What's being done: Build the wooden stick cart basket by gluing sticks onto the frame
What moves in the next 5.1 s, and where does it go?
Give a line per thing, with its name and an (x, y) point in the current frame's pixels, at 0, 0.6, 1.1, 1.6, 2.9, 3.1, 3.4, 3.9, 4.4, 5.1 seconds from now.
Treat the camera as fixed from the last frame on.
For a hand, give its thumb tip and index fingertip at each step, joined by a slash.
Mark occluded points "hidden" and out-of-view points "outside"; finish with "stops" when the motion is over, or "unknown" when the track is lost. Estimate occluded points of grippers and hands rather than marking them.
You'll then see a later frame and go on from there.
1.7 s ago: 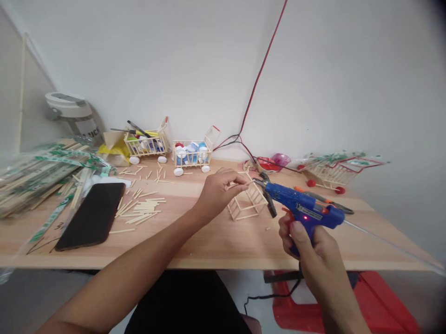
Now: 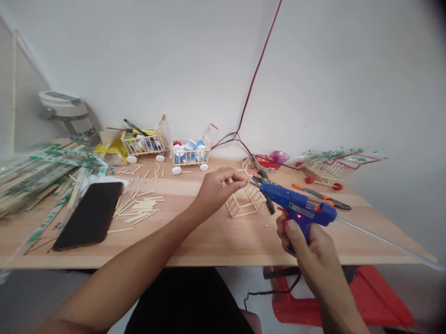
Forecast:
blue hot glue gun: (298, 205) (322, 198) (329, 206) (331, 210) stops
wooden stick basket frame: (245, 198) (245, 198) (245, 198) (245, 198) (245, 190) (244, 190) (246, 187) (247, 185) stops
short wooden stick: (240, 180) (233, 172) (236, 178) (243, 184) (251, 212) (244, 214) (246, 212) (246, 200) (245, 199) (243, 198)
left hand: (246, 183)/(246, 184) (239, 172)/(241, 172) (246, 181)/(244, 177) (252, 189)/(249, 188) (250, 219)/(245, 209) (243, 212)/(240, 210) (247, 204)/(244, 202) (247, 196)/(244, 195) stops
right hand: (282, 221)/(277, 227) (325, 208)/(324, 197) (331, 213)/(331, 205) (345, 215)/(344, 205) (265, 211)/(262, 210) (258, 210)/(255, 209) (258, 208)/(254, 206) (252, 200)/(248, 199) stops

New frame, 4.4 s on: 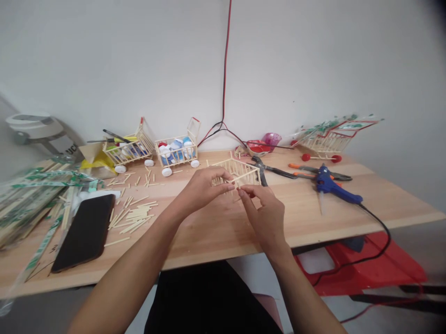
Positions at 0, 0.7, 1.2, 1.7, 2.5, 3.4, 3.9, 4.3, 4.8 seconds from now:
wooden stick basket frame: (236, 174) (234, 174) (233, 174) (229, 173) (228, 173) stops
left hand: (234, 186)/(232, 186) (234, 186)/(233, 187) (233, 186)/(232, 187) (229, 186)/(229, 188) (229, 186)/(229, 186) (222, 201)/(223, 200) (221, 197)/(226, 195) (223, 200)/(227, 196) (227, 197)/(228, 196)
right hand: (242, 191)/(239, 192) (240, 189)/(237, 189) (238, 188)/(234, 189) (234, 188)/(231, 190) (232, 187)/(229, 189) (227, 187)/(225, 191) stops

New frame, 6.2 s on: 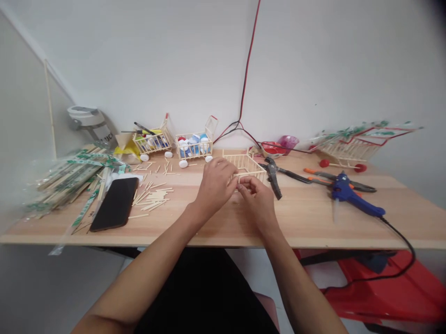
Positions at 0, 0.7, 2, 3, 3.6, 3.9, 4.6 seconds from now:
left hand: (237, 177)/(238, 177) (237, 176)/(238, 178) (235, 177)/(239, 177) (229, 176)/(227, 168) (236, 183)/(233, 179) (238, 185)/(234, 180) (240, 188)/(235, 183)
right hand: (239, 185)/(237, 184) (239, 184)/(237, 185) (238, 187)/(235, 185) (240, 186)/(234, 186) (248, 188)/(240, 182) (307, 189)/(303, 176) unknown

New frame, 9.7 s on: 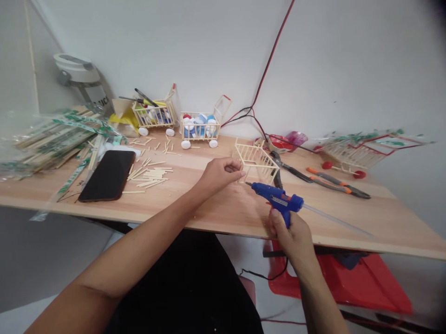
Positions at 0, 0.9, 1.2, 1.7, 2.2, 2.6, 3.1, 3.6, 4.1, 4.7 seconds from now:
blue hot glue gun: (279, 199) (336, 176) (316, 171) (343, 190) (348, 189) (347, 193) stops
wooden stick basket frame: (256, 162) (258, 170) (258, 172) (260, 174) (256, 169) (257, 167) (251, 167) stops
left hand: (246, 174)/(241, 172) (238, 177)/(242, 174) (240, 179)/(242, 177) (241, 186)/(242, 182) (240, 186)/(240, 183) (239, 185)/(240, 183) (232, 184)/(235, 182) (219, 183)/(224, 177) (158, 165)/(163, 168) (165, 157)/(170, 157)
right hand: (272, 209)/(273, 224) (341, 187)/(317, 195) (321, 175)/(304, 188) (312, 204)/(310, 196) (340, 200)/(348, 189) (343, 202)/(347, 189) (345, 204)/(352, 190) (293, 189)/(287, 210) (283, 190)/(280, 210) (286, 190)/(281, 209)

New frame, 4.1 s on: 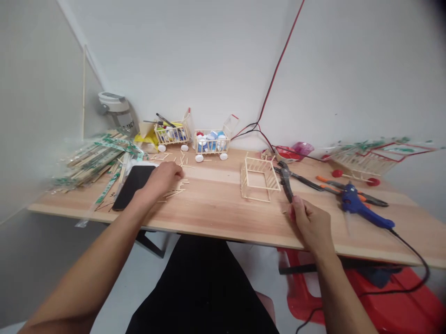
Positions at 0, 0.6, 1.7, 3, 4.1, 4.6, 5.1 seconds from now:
short wooden stick: hidden (186, 165) (241, 182) (240, 181) (232, 173) stops
left hand: (176, 177)/(180, 179) (182, 170)/(187, 169) (245, 187)/(247, 178) (244, 186)/(250, 180) (239, 175)/(241, 172) (236, 173)/(240, 168) (237, 173)/(238, 175)
right hand: (293, 198)/(292, 218) (296, 198)/(293, 217) (285, 201)/(283, 186) (280, 204)/(281, 185) (360, 213)/(371, 200) (352, 207)/(360, 197) unknown

